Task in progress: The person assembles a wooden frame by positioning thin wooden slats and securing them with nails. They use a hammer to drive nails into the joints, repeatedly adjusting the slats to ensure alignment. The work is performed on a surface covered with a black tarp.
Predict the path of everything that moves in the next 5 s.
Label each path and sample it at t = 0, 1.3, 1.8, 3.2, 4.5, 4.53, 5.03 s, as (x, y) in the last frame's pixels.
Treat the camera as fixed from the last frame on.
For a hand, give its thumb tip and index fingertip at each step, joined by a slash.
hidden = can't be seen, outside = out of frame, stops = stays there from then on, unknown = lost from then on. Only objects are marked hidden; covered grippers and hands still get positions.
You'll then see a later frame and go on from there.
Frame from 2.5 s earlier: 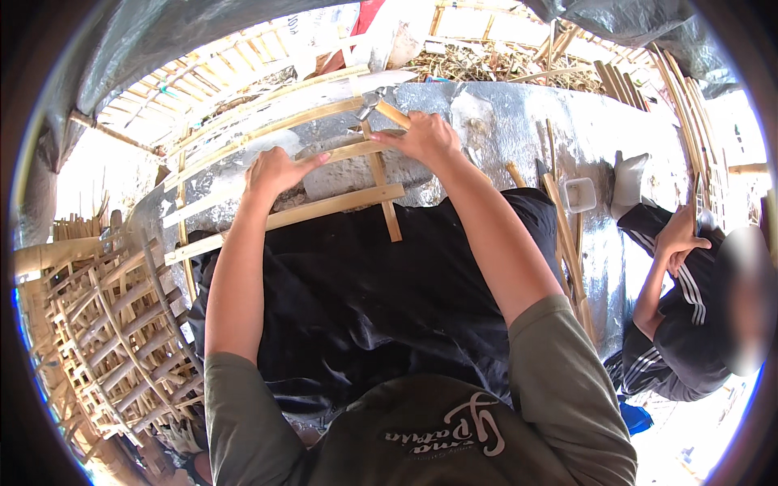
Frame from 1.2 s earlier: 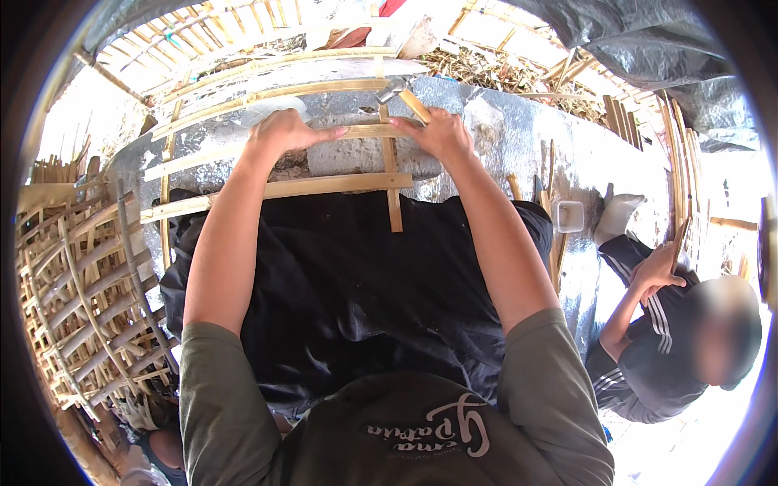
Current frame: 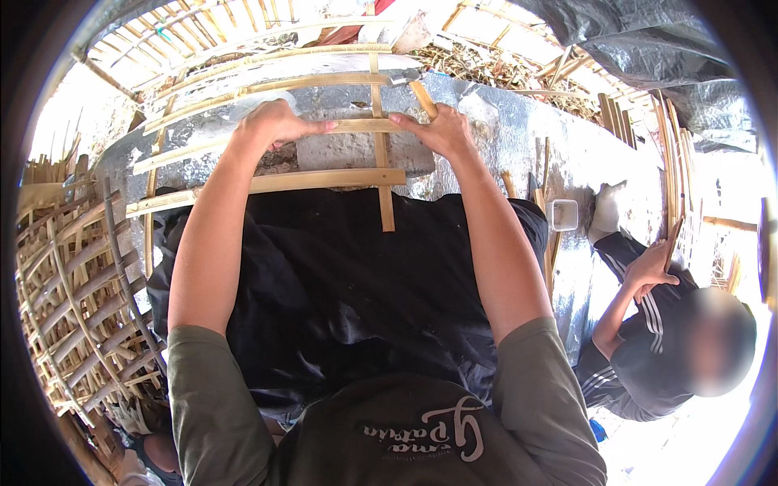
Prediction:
wooden-handled hammer: (421, 94) (418, 94) (415, 94) (420, 78) (486, 185) (483, 184) (463, 172)
thin bamboo slat: (243, 139) (250, 140) (269, 140) (265, 140) (274, 146) stops
left hand: (335, 130)/(282, 137) (336, 134)/(285, 124) (416, 172)/(387, 118) (411, 178)/(387, 123) (396, 183)/(375, 127) stops
right hand: (389, 124)/(434, 118) (387, 122)/(427, 123) (385, 120)/(427, 117) (390, 100)/(420, 89) (486, 206)/(488, 205) (483, 207)/(484, 206) (518, 197)/(516, 183)

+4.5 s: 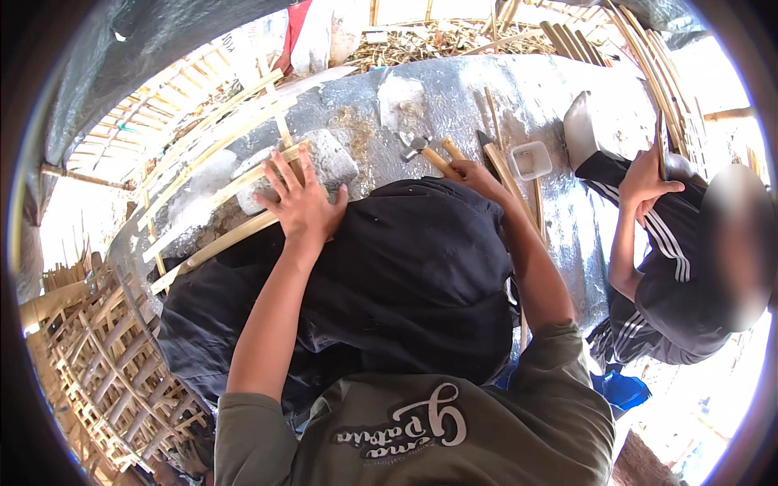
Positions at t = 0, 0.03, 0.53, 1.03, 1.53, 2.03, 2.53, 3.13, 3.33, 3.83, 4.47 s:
wooden-handled hammer: (432, 157) (428, 157) (402, 153) stops
small metal nail: hidden hidden hidden hidden hidden hidden hidden hidden hidden (541, 156) (459, 95)
right hand: (440, 177)/(446, 175) (438, 180)/(443, 178) (466, 157)/(462, 143) (529, 159)/(524, 150) (527, 154)/(521, 149) (529, 153)/(525, 152) (533, 157)/(530, 151) (534, 159)/(533, 156) (534, 161)/(533, 158) (540, 155)/(541, 151) (463, 91)/(459, 80)

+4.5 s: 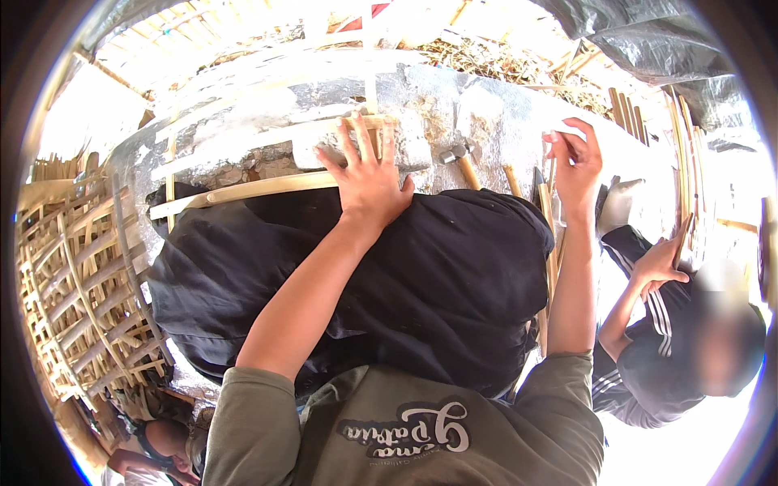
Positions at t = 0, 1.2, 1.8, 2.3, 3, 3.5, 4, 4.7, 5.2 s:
small metal nail: (548, 139) (381, 113) (382, 114) (385, 114) (387, 113) (384, 112) (380, 112) stops
left hand: (408, 174)/(385, 123) (410, 172)/(389, 122) (411, 172)/(389, 120) (412, 172)/(387, 120) (411, 173)/(392, 120) (412, 173)/(390, 120) (411, 172)/(386, 118) (387, 157)/(358, 111) (358, 122)/(358, 105)
right hand: (554, 136)/(554, 125) (384, 115)/(382, 110) (386, 118)/(387, 117) (389, 116)/(388, 114) (392, 113)/(390, 111) (389, 117)/(388, 113) (385, 116)/(384, 115) (385, 114)/(386, 115) (387, 124)/(381, 121)

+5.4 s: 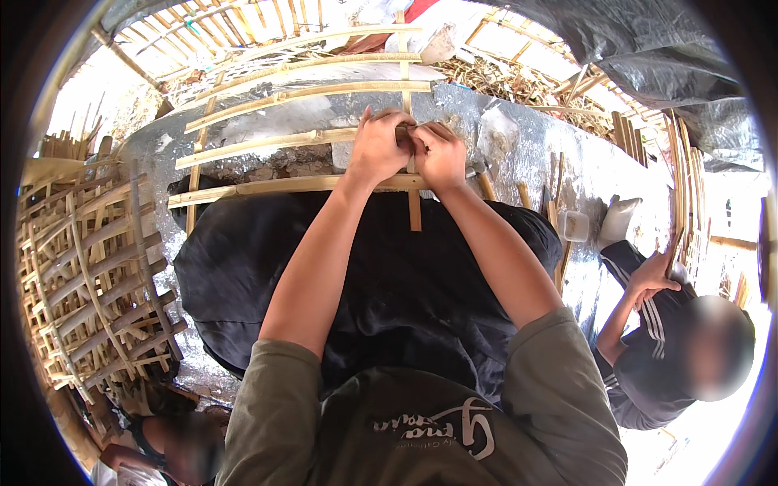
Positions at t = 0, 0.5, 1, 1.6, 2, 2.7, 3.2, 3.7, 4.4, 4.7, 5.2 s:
right hand: (415, 137)/(411, 134) (420, 136)/(414, 132) (425, 139)/(412, 130) (425, 140)/(417, 123) (422, 148)/(413, 131) (421, 150)/(414, 131) (420, 150)/(414, 132) (417, 149)/(422, 119) (526, 190)/(531, 184) (507, 213)/(506, 203) (497, 202)/(498, 198)

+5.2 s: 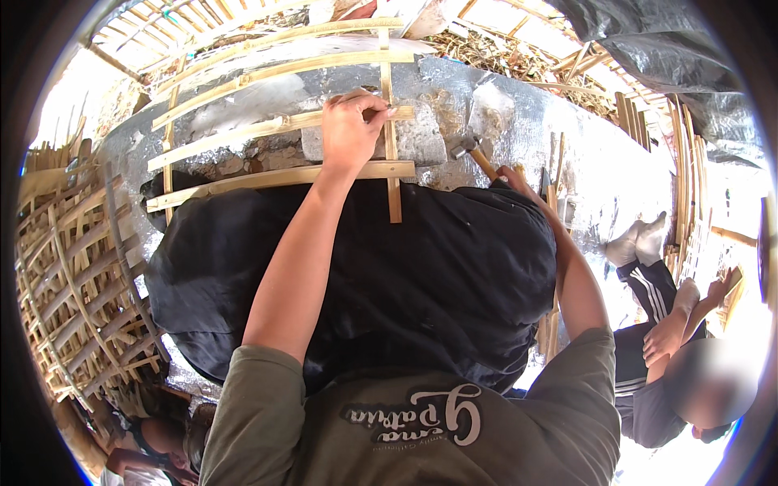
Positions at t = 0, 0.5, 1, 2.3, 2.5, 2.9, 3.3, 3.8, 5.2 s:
wooden-handled hammer: (481, 159) (519, 124) (476, 107) (442, 108) (431, 113) (424, 118) (439, 107) (434, 72) (426, 75)
left hand: (392, 110)/(383, 111) (392, 110)/(385, 111) (394, 110)/(386, 110) (398, 111)/(391, 109) (396, 111)/(389, 110) (391, 110)/(385, 110) (398, 108)/(390, 108) (394, 111)/(387, 111) (377, 123)/(375, 108)
right hand: (492, 186)/(494, 181) (527, 146)/(528, 141) (495, 133)/(495, 118) (463, 138)/(464, 112) (460, 141)/(458, 115) (459, 143)/(453, 118) (464, 138)/(462, 113) (409, 107)/(451, 100) (400, 110)/(441, 99)

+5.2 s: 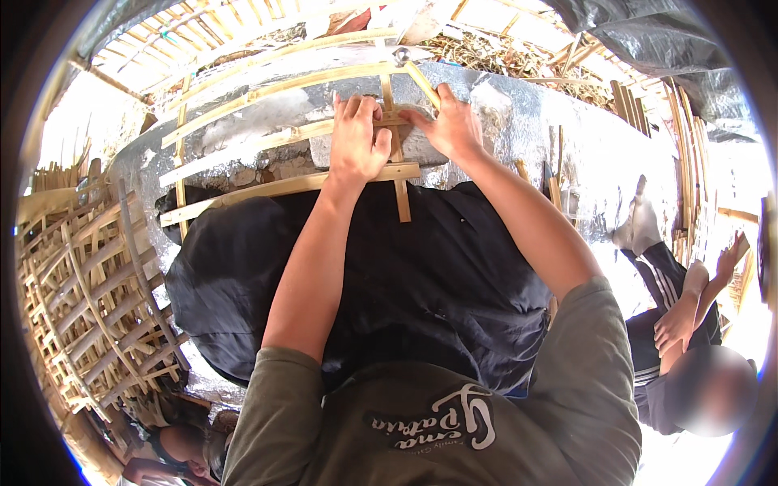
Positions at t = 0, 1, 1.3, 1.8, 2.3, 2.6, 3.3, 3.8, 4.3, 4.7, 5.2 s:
wooden-handled hammer: (421, 81) (414, 86) (416, 82) (417, 83) (421, 83) (418, 84) (412, 91) (439, 115) (436, 110) (437, 116) (454, 111)
left hand: (379, 130)/(375, 116) (408, 142)/(358, 103) (407, 142)/(373, 99) (410, 150)/(402, 112) stops
right hand: (400, 116)/(437, 102) (399, 118)/(431, 99) (400, 114)/(432, 98) (405, 110)/(431, 99) (411, 111)/(438, 97) (409, 115)/(434, 100) (416, 109)/(428, 105) (456, 130)/(457, 117) (454, 125)/(456, 115) (454, 134)/(458, 120) (460, 129)/(462, 118)

